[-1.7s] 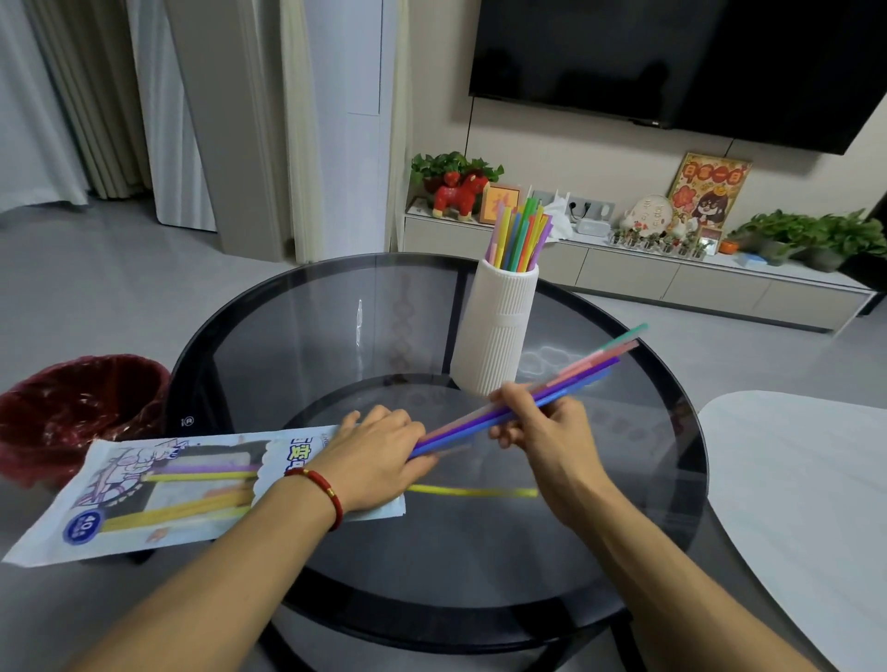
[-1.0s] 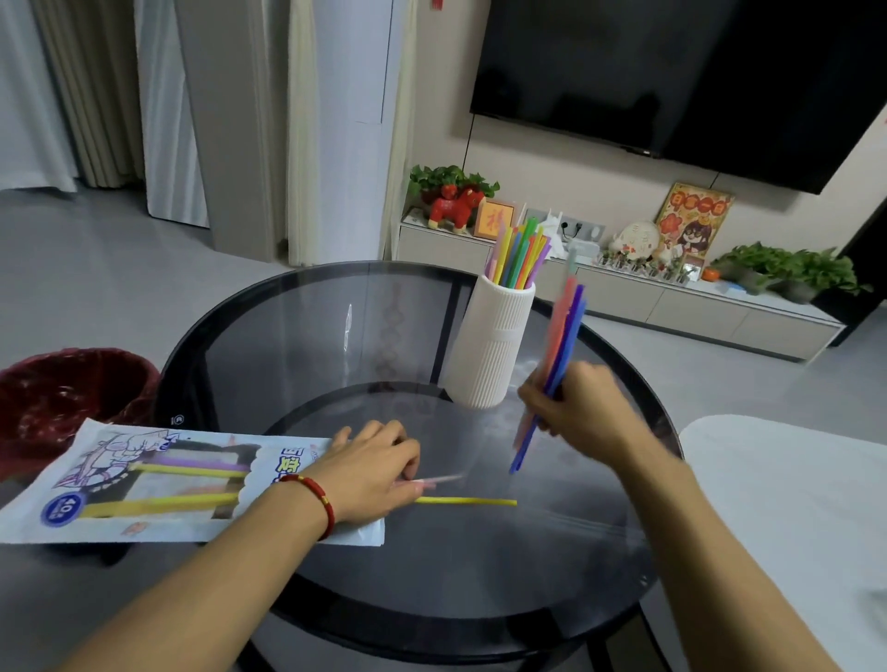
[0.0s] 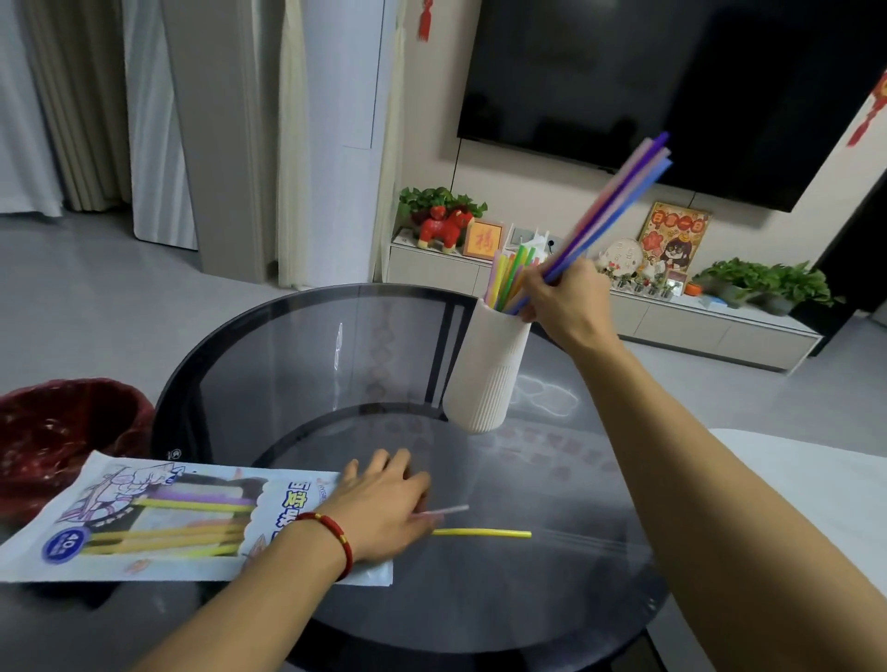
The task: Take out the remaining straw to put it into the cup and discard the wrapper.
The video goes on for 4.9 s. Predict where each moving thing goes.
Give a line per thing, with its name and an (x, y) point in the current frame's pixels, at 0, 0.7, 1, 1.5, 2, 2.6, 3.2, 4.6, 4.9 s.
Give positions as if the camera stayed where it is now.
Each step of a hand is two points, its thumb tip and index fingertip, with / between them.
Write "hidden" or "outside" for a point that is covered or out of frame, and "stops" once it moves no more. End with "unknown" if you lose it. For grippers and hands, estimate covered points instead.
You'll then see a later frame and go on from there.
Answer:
plastic straw wrapper: (197, 522) (194, 522) (195, 522) (192, 527) (217, 513) (301, 447) (258, 477) (254, 503) (252, 505)
bunch of blue, purple, pink and green straws: (589, 226) (516, 269) hidden hidden hidden hidden hidden hidden hidden
bunch of yellow and pink straws: (450, 527) (450, 527) (450, 527) (450, 527) (450, 527) (462, 530) (467, 471) (576, 401) (585, 410)
left hand: (440, 515)/(414, 507) (438, 519)/(414, 511) (438, 519)/(414, 510) (377, 609)/(401, 455) (380, 585)/(418, 444) (404, 539)/(471, 437) (394, 539)/(422, 424) (461, 514)/(451, 483) (460, 511)/(452, 478)
right hand: (535, 267)/(532, 289) (509, 263)/(559, 223) (490, 280)/(502, 239) (515, 279)/(539, 224) (462, 542)/(460, 493) (430, 526)/(439, 506) (503, 484)/(505, 479) (544, 403)/(548, 429) (543, 422)/(538, 451)

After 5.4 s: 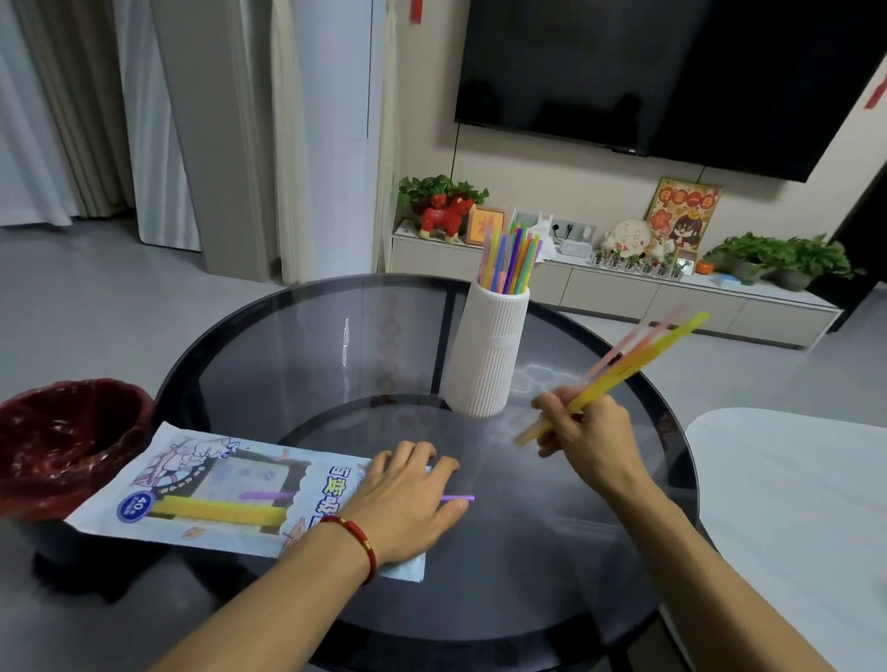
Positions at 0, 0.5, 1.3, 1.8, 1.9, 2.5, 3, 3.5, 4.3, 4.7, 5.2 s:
plastic straw wrapper: (252, 499) (257, 495) (257, 488) (259, 494) (269, 480) (315, 345) (323, 348) (329, 360) (280, 478) (325, 474) (319, 481)
bunch of yellow and pink straws: (613, 374) (594, 184) (509, 248) hidden hidden hidden hidden hidden hidden hidden hidden
bunch of yellow, orange and purple straws: (229, 510) (229, 510) (229, 510) (229, 510) (229, 510) (229, 510) (357, 397) (394, 419) (594, 421) (574, 380) (563, 390)
left hand: (463, 492)/(454, 462) (462, 474)/(453, 437) (444, 563)/(445, 438) (387, 527)/(425, 420) (389, 510)/(427, 405) (400, 430)/(479, 374) (395, 411)/(478, 356) (391, 433)/(474, 371) (491, 451)/(473, 456) (477, 453)/(455, 445) (450, 494)/(445, 442)
right hand: (544, 394)/(536, 408) (529, 235)/(520, 262) (491, 255)/(513, 198) (502, 373)/(491, 348) (490, 426)/(478, 404) (440, 448)/(414, 452) (466, 431)/(457, 433) (476, 441)/(474, 443) (559, 408)/(542, 417) (524, 391)/(528, 419) (533, 407)/(540, 424)

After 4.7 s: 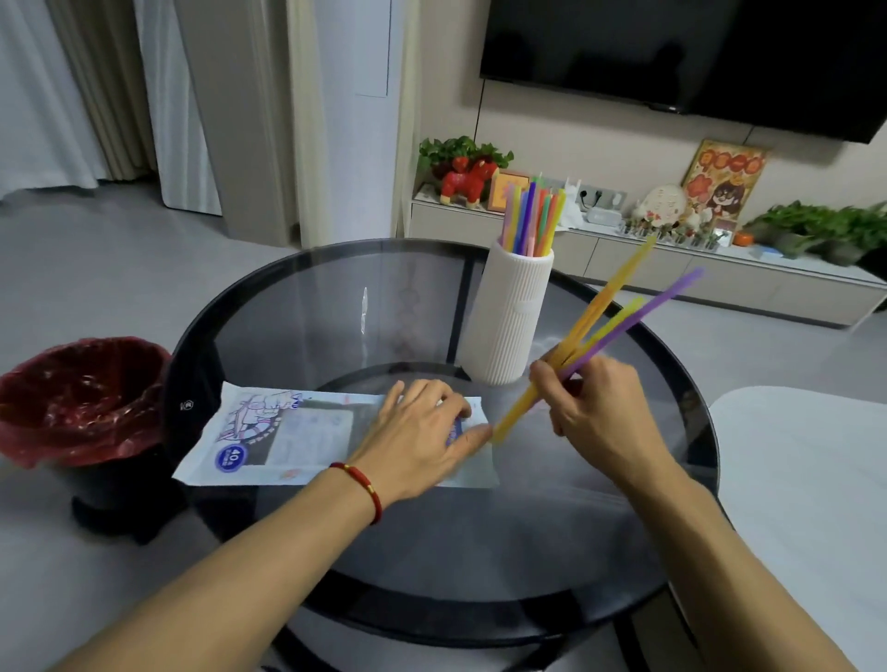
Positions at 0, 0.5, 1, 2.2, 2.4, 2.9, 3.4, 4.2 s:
plastic straw wrapper: (333, 438) (328, 444) (332, 444) (333, 447) (333, 447) (329, 445) (255, 407) outside
bunch of yellow, orange and purple straws: (589, 346) (577, 359) (658, 281) (536, 173) hidden hidden hidden hidden
left hand: (486, 423)/(464, 414) (458, 462)/(455, 411) (462, 458)/(458, 407) (456, 464)/(457, 406) (455, 472)/(456, 405) (448, 466)/(458, 400) (334, 442)/(381, 403) outside
right hand: (538, 361)/(541, 390) (546, 379)/(553, 396) (601, 299)/(584, 322) (537, 165)/(585, 105) (508, 200)/(527, 157) (540, 184)/(543, 152) (399, 400)/(396, 416) (89, 374)/(70, 382)

